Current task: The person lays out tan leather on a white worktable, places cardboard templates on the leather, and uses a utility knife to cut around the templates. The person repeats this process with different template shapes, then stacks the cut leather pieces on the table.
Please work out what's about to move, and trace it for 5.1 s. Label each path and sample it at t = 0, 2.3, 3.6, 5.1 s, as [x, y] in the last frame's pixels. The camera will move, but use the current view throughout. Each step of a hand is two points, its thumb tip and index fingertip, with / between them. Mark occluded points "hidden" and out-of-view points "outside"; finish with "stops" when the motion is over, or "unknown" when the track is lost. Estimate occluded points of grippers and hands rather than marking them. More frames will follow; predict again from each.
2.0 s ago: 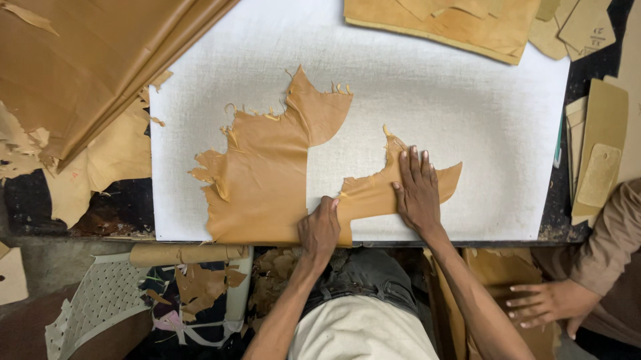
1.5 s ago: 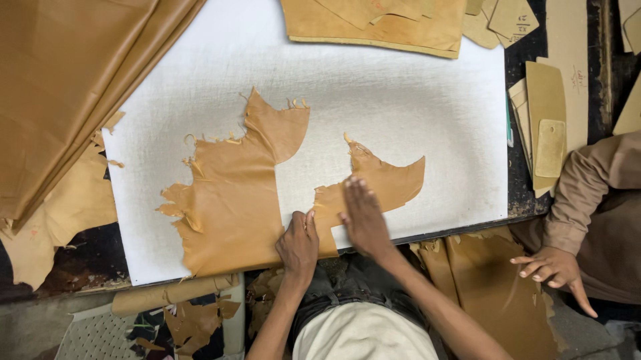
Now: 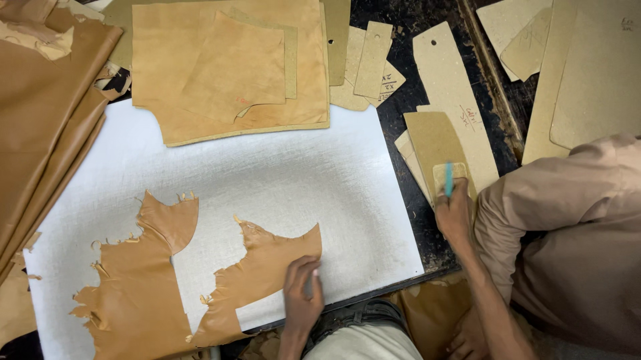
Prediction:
teal utility knife: [449, 180] hidden [196, 307] [258, 261]
cream cardboard strip template: hidden [321, 287] [261, 285] [237, 290]
small ragged tan leather piece: [262, 268] [266, 268] [268, 257] [262, 255]
left hand: [315, 272]/[319, 263] [270, 328]/[266, 324] [205, 311]/[208, 316] [252, 319]/[235, 291]
right hand: [437, 193]/[443, 187] [415, 220]/[415, 215] [226, 302]/[212, 288] [270, 258]/[265, 258]

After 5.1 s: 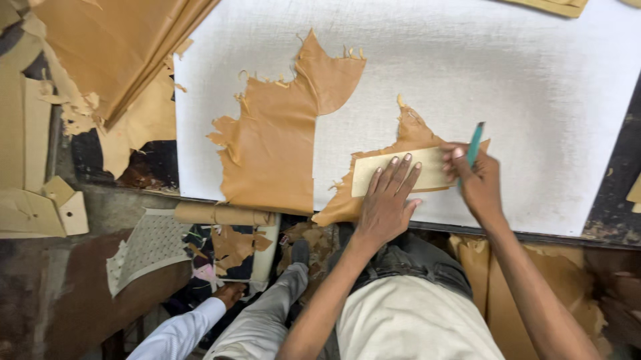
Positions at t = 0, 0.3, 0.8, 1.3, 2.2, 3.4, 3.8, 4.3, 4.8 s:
teal utility knife: [473, 148] [503, 129] [486, 130] [488, 125] [497, 191] [505, 188] [491, 194] stops
cream cardboard strip template: [403, 171] [423, 173] [418, 176] [419, 172] [421, 170] [420, 169] [417, 170] [421, 174] [423, 170]
left hand: [410, 204]/[406, 171] [440, 211]/[437, 178] [479, 209]/[486, 172] [480, 204]/[486, 168] [413, 190]/[427, 172] [465, 176]/[492, 151] [459, 181]/[477, 151] [365, 201]/[363, 189] [367, 198]/[367, 187]
right hand: [453, 153]/[441, 152] [481, 140]/[490, 127] [485, 135]/[487, 130] [489, 128]/[490, 126] [484, 188]/[484, 173] [478, 188]/[481, 191] [469, 192]/[478, 177] [468, 190]/[476, 179] [472, 188]/[476, 187]

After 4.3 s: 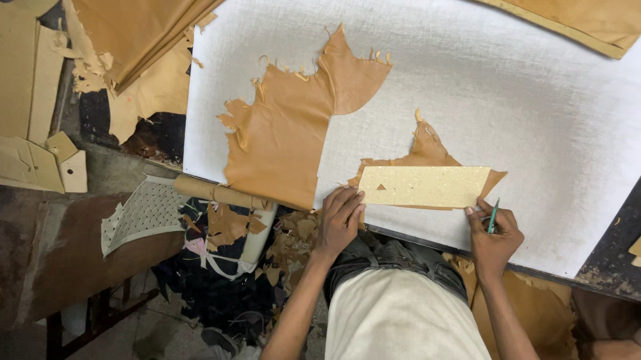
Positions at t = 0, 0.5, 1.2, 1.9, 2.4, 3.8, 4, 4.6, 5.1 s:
teal utility knife: [493, 217] [494, 215] [488, 193] [418, 161] [545, 170] [523, 235] [429, 220] hidden hidden
cream cardboard strip template: [424, 186] [427, 182] [425, 181] [427, 178] [432, 177] [446, 169] [428, 176] [430, 175] [434, 175]
left hand: [363, 205]/[363, 193] [365, 202]/[367, 191] [382, 209]/[377, 184] [404, 223]/[399, 190] [409, 213]/[413, 180] [408, 185]/[461, 159] [390, 167]/[444, 161] [396, 171]/[446, 157] [407, 159]/[450, 157]
right hand: [468, 209]/[478, 199] [473, 208]/[477, 208] [477, 197]/[486, 178] [388, 177]/[375, 158] [553, 195]/[543, 164] [517, 247]/[529, 242] [441, 232]/[434, 218] [361, 172]/[361, 164] [383, 223]/[378, 193]

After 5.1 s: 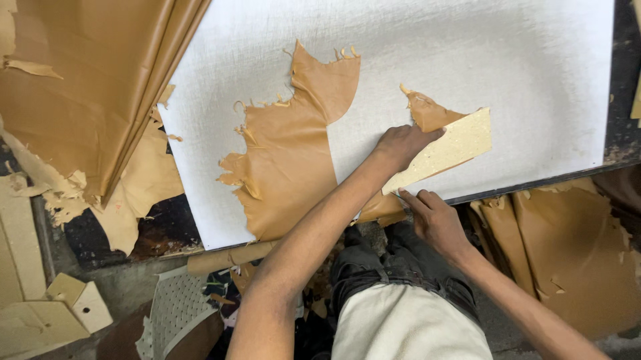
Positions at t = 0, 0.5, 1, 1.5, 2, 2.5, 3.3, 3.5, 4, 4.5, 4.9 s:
teal utility knife: hidden [433, 177] [515, 140] [497, 96] [536, 169] [625, 173] [535, 144] [467, 147] [437, 167] [395, 122] [311, 86]
cream cardboard strip template: [437, 152] [437, 147] [428, 150] [457, 183] [471, 199] hidden hidden hidden hidden hidden hidden
small ragged tan leather piece: [429, 117] [429, 117] [429, 117] [429, 117] [429, 117] [429, 117] [408, 196] [399, 173] [406, 175] hidden hidden
long ragged tan leather piece: [286, 160] [286, 160] [286, 160] [286, 160] [286, 160] [286, 160] [286, 160] [286, 160] [286, 160] [290, 167] [279, 184]
rectangular cut leather strip: hidden hidden hidden [436, 146] [469, 180] [580, 102] hidden hidden hidden hidden hidden
left hand: [406, 149]/[444, 131] [418, 142]/[435, 130] [406, 176]/[426, 130] [436, 215]/[443, 191] [458, 199]/[468, 183] [430, 124]/[420, 110] [396, 173]/[396, 168] [371, 160]/[361, 141] [274, 244]/[262, 238] [293, 245]/[292, 241] [277, 269]/[280, 263]
right hand: [420, 215]/[403, 190] [414, 203]/[392, 193] [544, 152]/[517, 133] [482, 115]/[491, 97] [524, 182]/[519, 175] [613, 146]/[622, 145] [519, 147]/[522, 136] [455, 151]/[456, 140] [432, 177]/[442, 171] [378, 140]/[392, 123] [308, 106]/[312, 84]

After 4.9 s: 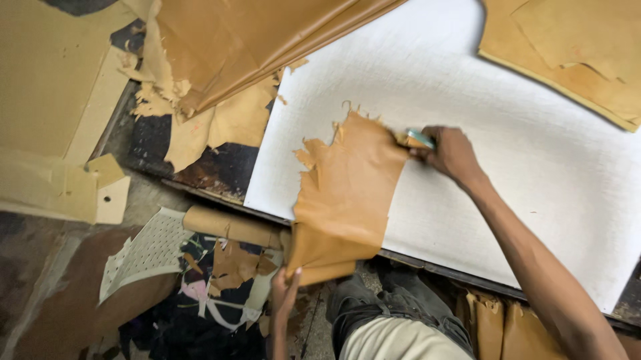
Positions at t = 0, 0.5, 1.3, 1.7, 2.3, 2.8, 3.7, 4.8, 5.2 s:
teal utility knife: [421, 139] outside outside [632, 301] [592, 282] [557, 267] [569, 261] [585, 259] [625, 273]
long ragged tan leather piece: [346, 200] [449, 172] [512, 202] [500, 217] [496, 203] [487, 213] [495, 195] stops
left hand: [297, 272]/[298, 269] [373, 144]/[366, 129] [344, 177]/[337, 181] [345, 187]/[336, 186] [347, 188]/[341, 173] [396, 183]/[392, 155] [402, 218]/[393, 170] [414, 211]/[408, 176] [414, 211]/[410, 177]
right hand: [410, 152]/[421, 138] outside [626, 298]/[632, 311] [598, 296]/[602, 309] [624, 307]/[640, 322] [543, 258]/[563, 261] [533, 250]/[551, 247] [574, 252]/[588, 238] [614, 264]/[631, 250]

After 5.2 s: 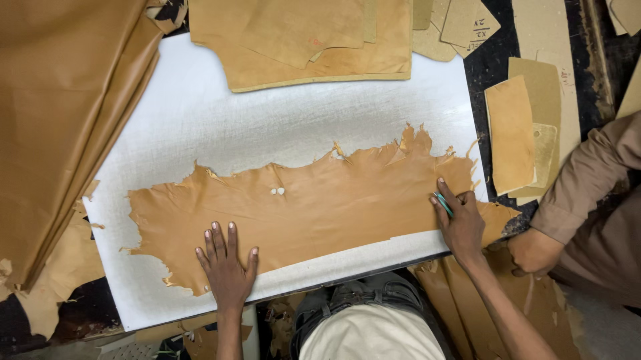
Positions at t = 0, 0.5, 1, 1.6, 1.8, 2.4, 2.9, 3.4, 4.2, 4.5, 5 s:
teal utility knife: [444, 205] [400, 148] [335, 69] [353, 49] [351, 46] [204, 84] [131, 92] [112, 87] [144, 72] [129, 74] [105, 66]
stack of cut leather panels: [306, 36] [306, 36] outside outside outside stops
pile of folded tan leather hides: [65, 110] [65, 110] [65, 110] [65, 110] outside outside outside outside outside outside outside
brown cardboard template with handwriting: hidden hidden hidden hidden hidden [96, 82] [83, 83] [62, 76] [84, 71] [72, 70] [64, 73]
left hand: [254, 249]/[230, 224] [254, 243]/[234, 221] [245, 233]/[226, 213] [192, 207]/[189, 194] [115, 135]/[83, 111] outside [60, 90]/[2, 35] [35, 89]/[8, 23] [13, 64]/outside outside [64, 65]/outside
right hand: [433, 201]/[440, 182] [390, 127]/[382, 126] [334, 41]/[336, 50] [350, 20]/[356, 20] [330, 29]/[331, 40] [178, 78]/[185, 82] [120, 85]/[108, 77] [94, 80]/[87, 72] [124, 79]/[130, 72] [116, 81]/[110, 71] [84, 58]/[76, 53]

